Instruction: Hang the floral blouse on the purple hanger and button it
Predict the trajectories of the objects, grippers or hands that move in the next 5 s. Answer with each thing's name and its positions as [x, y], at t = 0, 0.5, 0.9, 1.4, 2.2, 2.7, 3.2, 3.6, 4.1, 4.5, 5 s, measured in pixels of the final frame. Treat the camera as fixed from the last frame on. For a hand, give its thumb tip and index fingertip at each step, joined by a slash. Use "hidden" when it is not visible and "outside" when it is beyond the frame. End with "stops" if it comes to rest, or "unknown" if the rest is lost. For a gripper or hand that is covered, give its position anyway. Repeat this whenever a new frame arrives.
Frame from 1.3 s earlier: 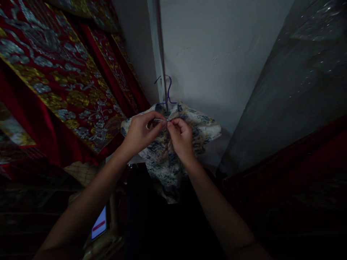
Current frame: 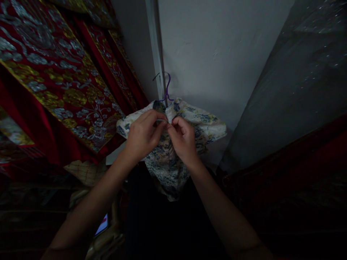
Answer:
floral blouse: [168, 146] [165, 149] [166, 149] [167, 152] [168, 149] [165, 149] [163, 147] [162, 147] [166, 146] [165, 146] [160, 143]
left hand: [164, 123]/[166, 123] [159, 120]/[161, 121] [162, 122]/[164, 124] [167, 130]/[165, 129] [166, 118]/[167, 118] [162, 119]/[162, 121] [160, 125]/[157, 123] [155, 125]/[157, 127] [160, 126]/[162, 125] [161, 128]/[164, 129] [150, 127]/[151, 127]
right hand: [168, 124]/[173, 131] [164, 127]/[166, 134] [166, 126]/[170, 137] [165, 125]/[165, 132] [172, 122]/[172, 131] [167, 124]/[166, 125] [161, 123]/[163, 130] [160, 128]/[164, 134] [165, 127]/[170, 135] [163, 126]/[166, 132] [160, 143]/[162, 148]

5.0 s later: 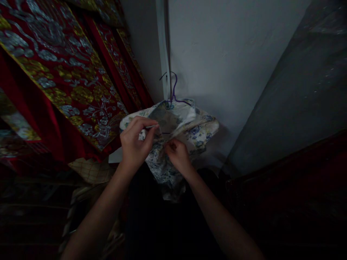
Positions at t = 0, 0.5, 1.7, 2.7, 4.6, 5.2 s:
floral blouse: [165, 144] [166, 144] [174, 184] [167, 166] [181, 140] [145, 189]
purple hanger: [173, 97] [173, 97] [173, 97] [173, 97] [192, 68] [144, 148]
left hand: [156, 128]/[157, 128] [118, 126]/[119, 129] [159, 142]/[174, 154] [131, 147]/[138, 147] [117, 107]/[124, 105] [149, 154]/[145, 164]
right hand: [164, 144]/[166, 149] [165, 165]/[169, 172] [165, 180]/[166, 179] [195, 134]/[193, 137] [243, 108]/[237, 117] [194, 142]/[192, 138]

